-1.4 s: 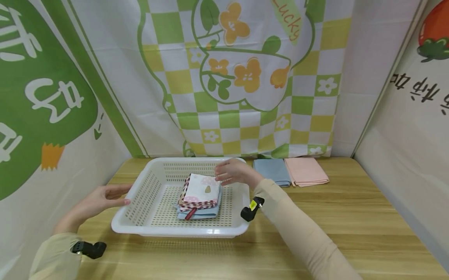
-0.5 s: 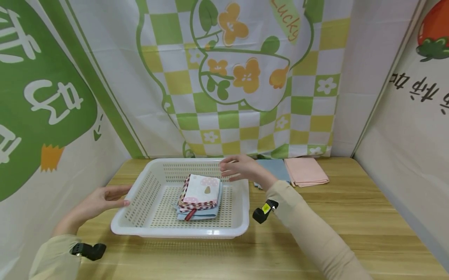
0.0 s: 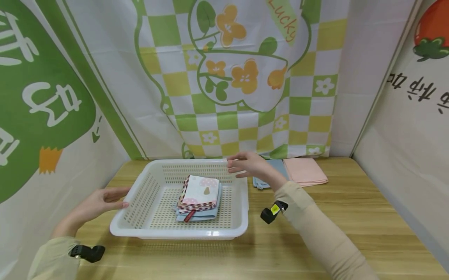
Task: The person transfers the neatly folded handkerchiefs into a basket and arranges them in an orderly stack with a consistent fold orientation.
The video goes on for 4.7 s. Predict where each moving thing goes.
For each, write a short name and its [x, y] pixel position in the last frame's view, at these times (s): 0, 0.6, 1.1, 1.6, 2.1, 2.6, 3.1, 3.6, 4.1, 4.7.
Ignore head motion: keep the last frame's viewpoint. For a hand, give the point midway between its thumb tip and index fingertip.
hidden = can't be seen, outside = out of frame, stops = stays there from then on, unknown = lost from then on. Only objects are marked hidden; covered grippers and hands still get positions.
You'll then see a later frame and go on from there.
right hand: [222, 161] [235, 157] [246, 156] [256, 158] [265, 159] [278, 159] [290, 159] [299, 161] [306, 163] [313, 166]

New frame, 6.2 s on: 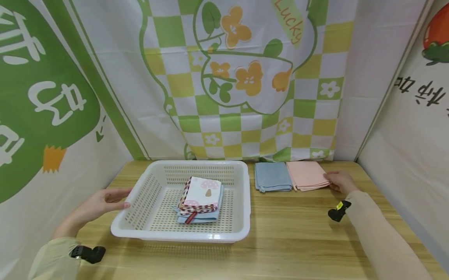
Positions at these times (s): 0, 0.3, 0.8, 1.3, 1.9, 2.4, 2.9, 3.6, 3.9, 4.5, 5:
right hand: [314, 175] [316, 175] [315, 177] [315, 176] [313, 175] [314, 174] [314, 173] [314, 170] [314, 170] [316, 169] [317, 166]

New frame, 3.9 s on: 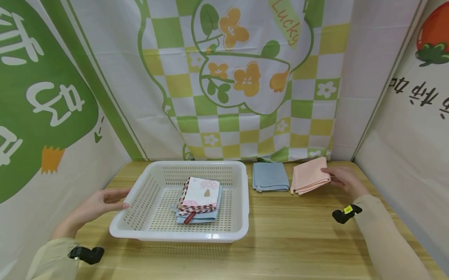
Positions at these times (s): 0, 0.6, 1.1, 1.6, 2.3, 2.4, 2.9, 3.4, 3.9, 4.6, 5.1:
pink handkerchief: [310, 175] [312, 174] [312, 173] [310, 169] [305, 167] [305, 167] [298, 168] [293, 167] [287, 165] [277, 163] [269, 161]
right hand: [312, 170] [313, 169] [314, 166] [314, 161] [309, 158] [309, 158] [303, 157] [297, 157] [291, 156] [282, 154] [273, 153]

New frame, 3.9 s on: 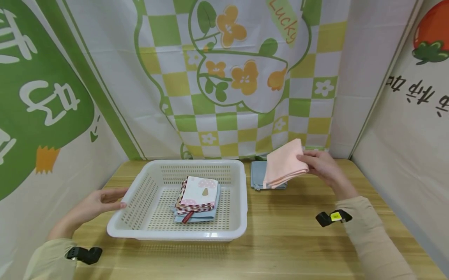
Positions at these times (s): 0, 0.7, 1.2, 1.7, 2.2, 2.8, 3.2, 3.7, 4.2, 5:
pink handkerchief: [286, 164] [275, 161] [267, 160] [256, 160] [246, 163] [237, 164] [231, 167] [223, 170] [213, 172] [202, 175]
right hand: [290, 155] [280, 153] [271, 152] [260, 153] [250, 155] [241, 158] [234, 161] [226, 164] [218, 165] [206, 168]

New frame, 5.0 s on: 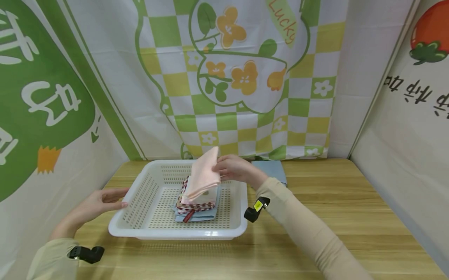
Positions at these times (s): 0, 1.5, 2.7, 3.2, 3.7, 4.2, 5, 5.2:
pink handkerchief: [203, 175] [189, 183] [192, 188] [193, 189] [194, 190] stops
right hand: [207, 168] [190, 177] [199, 184] [203, 186] [205, 185] [208, 183] [213, 178] [214, 176]

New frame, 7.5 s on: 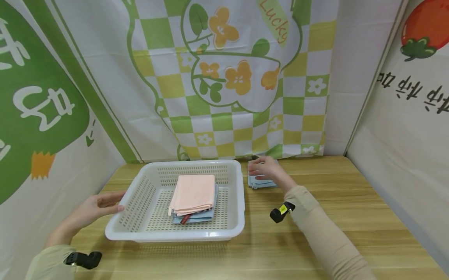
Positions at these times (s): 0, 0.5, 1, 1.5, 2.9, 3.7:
right hand: [243, 164] [250, 164] [256, 164] [262, 164] [273, 168] [273, 172]

